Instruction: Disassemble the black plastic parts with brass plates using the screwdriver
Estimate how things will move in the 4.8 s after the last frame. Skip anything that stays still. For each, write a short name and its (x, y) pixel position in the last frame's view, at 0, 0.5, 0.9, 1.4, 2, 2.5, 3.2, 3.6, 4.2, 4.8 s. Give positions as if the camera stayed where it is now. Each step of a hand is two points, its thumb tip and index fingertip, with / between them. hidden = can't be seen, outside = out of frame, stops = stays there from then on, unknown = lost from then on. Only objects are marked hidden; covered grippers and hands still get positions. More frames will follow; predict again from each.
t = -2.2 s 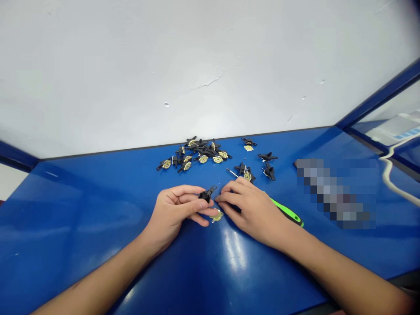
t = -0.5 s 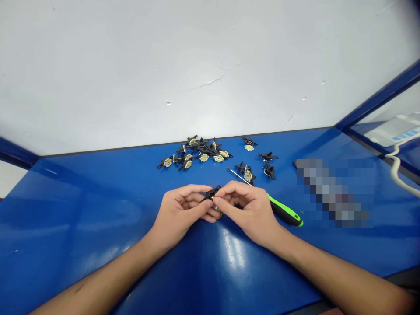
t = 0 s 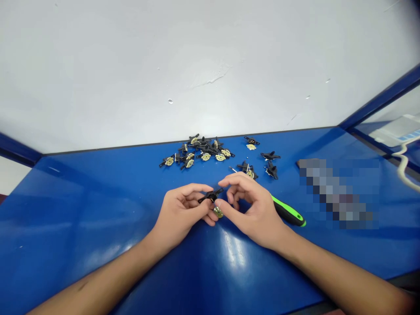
black plastic part: (211, 196) (213, 197) (214, 199) (216, 203) (211, 193) (210, 191) (208, 191) (210, 190) (211, 191) (216, 193)
brass plate: (219, 212) (219, 212) (219, 212) (219, 212) (219, 212) (219, 212) (223, 206) (223, 195) (214, 195) (213, 198)
left hand: (219, 201)/(215, 193) (221, 204)/(218, 195) (222, 204)/(218, 198) (225, 211)/(227, 203) (215, 197)/(215, 191) (212, 194)/(212, 191) (211, 193)/(210, 191) (214, 194)/(212, 190) (213, 193)/(215, 190) (216, 197)/(219, 194)
right hand: (219, 201)/(220, 188) (218, 202)/(217, 195) (220, 205)/(217, 198) (222, 207)/(219, 205) (236, 211)/(229, 213) (227, 214)/(219, 209) (228, 205)/(227, 211) (226, 197)/(227, 201) (218, 195)/(222, 207) (213, 198)/(222, 208)

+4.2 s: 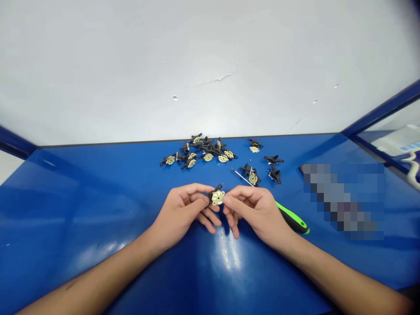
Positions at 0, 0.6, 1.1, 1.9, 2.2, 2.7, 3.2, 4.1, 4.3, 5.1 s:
black plastic part: (214, 193) (219, 195) (219, 201) (222, 203) (215, 195) (216, 199) (214, 208) (212, 209) (213, 209) (216, 208)
brass plate: (218, 198) (217, 201) (217, 206) (217, 207) (211, 199) (212, 202) (214, 209) (215, 207) (215, 208) (218, 211)
tiny metal screw: hidden hidden hidden hidden (234, 217) (228, 214) (222, 212) (220, 208) (221, 208) (225, 207)
left hand: (216, 196)/(218, 192) (219, 200)/(221, 197) (225, 206)/(220, 203) (228, 212)/(223, 205) (220, 201)/(218, 199) (221, 205)/(219, 203) (222, 210)/(220, 211) (221, 210)/(221, 213) (222, 213)/(221, 215) (233, 223)/(223, 213)
right hand: (222, 198)/(225, 210) (216, 201)/(224, 212) (218, 207)/(225, 221) (222, 208)/(218, 202) (244, 209)/(234, 204) (237, 217)/(235, 223) (229, 212)/(221, 213) (227, 211)/(219, 210) (227, 210)/(220, 210) (231, 214)/(224, 214)

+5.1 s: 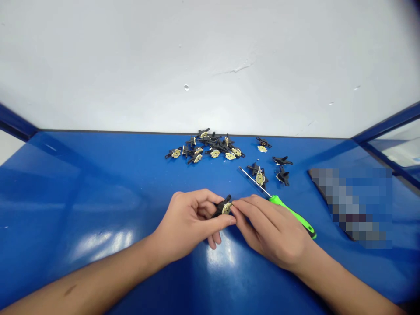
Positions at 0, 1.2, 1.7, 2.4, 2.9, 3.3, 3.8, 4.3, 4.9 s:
black plastic part: (222, 206) (222, 206) (221, 207) (221, 201) (211, 189) (212, 188) (219, 196) (221, 200) (215, 196)
brass plate: (226, 208) (226, 208) (225, 207) (224, 202) (212, 192) (214, 191) (217, 194) (221, 198) (221, 197)
tiny metal screw: hidden hidden hidden hidden (259, 207) (252, 205) (241, 203) (230, 204) (227, 203)
left hand: (241, 222)/(229, 211) (244, 225)/(227, 210) (242, 223)/(226, 213) (235, 209)/(225, 209) (219, 188)/(211, 186) (220, 186)/(219, 189) (226, 191)/(220, 193) (230, 197)/(227, 197) (228, 199)/(223, 199)
right hand: (237, 212)/(231, 212) (234, 210)/(231, 212) (232, 212)/(230, 215) (236, 205)/(234, 210) (269, 202)/(262, 201) (262, 209)/(256, 214) (246, 206)/(242, 209) (237, 209)/(229, 208) (233, 207)/(226, 207)

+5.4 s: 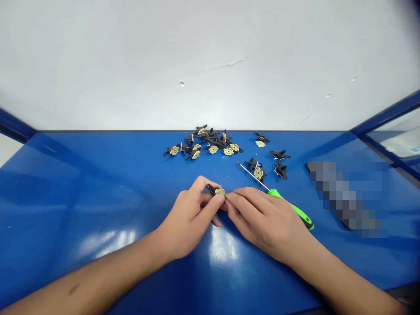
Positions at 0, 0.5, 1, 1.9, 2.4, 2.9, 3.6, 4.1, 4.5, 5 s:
black plastic part: (214, 191) (215, 191) (214, 189) (202, 177) (201, 175) (203, 177) (205, 180) (204, 179) (205, 179) (202, 178)
brass plate: (220, 192) (221, 193) (219, 191) (201, 175) (200, 174) (201, 175) (203, 176) stops
green and black screwdriver: (291, 207) (291, 207) (291, 207) (290, 188) (289, 180) (313, 186) (308, 193) (308, 195) (309, 195) (308, 191)
left hand: (228, 193)/(223, 195) (227, 194)/(223, 196) (227, 193)/(224, 195) (212, 173)/(204, 174) (207, 171)/(201, 173) (210, 172)/(203, 174) (211, 174)/(206, 176) stops

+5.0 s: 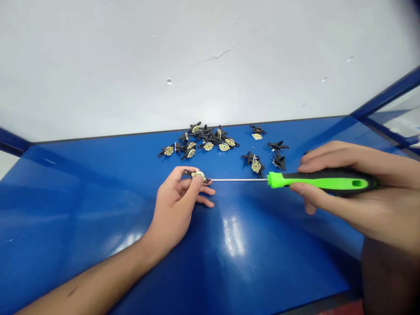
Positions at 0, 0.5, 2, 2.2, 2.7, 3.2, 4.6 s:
green and black screwdriver: (305, 181) (296, 188) (278, 209) (277, 211) (267, 224) (276, 228) (270, 224)
left hand: (205, 174)/(202, 175) (203, 172)/(197, 174) (207, 178)/(201, 180) (206, 179)/(201, 181) (201, 181)/(197, 179) (200, 184)/(200, 182) (202, 187)/(202, 183)
right hand: (292, 181)/(306, 175) (293, 195)/(309, 182) (293, 227)/(290, 205) (292, 221)/(287, 216) (283, 244)/(279, 221) (286, 244)/(292, 222) (277, 223)/(276, 239)

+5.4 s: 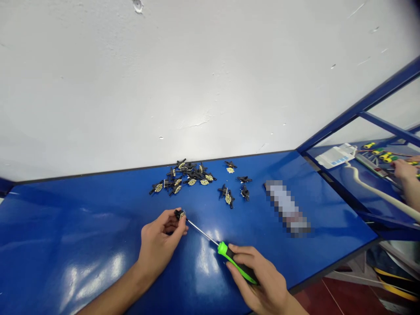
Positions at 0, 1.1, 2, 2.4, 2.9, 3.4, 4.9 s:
black plastic part: (179, 214) (190, 219) (187, 220) (188, 223) (188, 224) (186, 220) (184, 215)
brass plate: (183, 214) (193, 217) (190, 220) (193, 223) (193, 221) (191, 218) (188, 214)
green and black screwdriver: (231, 257) (244, 258) (240, 260) (248, 257) (242, 253) (242, 255) (237, 250)
left hand: (186, 219)/(185, 215) (195, 218)/(199, 215) (191, 220)/(193, 215) (194, 223)/(197, 213) (193, 222)/(197, 211) (192, 221)/(194, 210) (188, 217)/(191, 204)
right hand: (235, 266)/(234, 260) (239, 260)/(240, 252) (239, 262)/(236, 256) (247, 261)/(249, 253) (250, 253)/(250, 268) (246, 263)/(248, 247) (239, 252)/(242, 243)

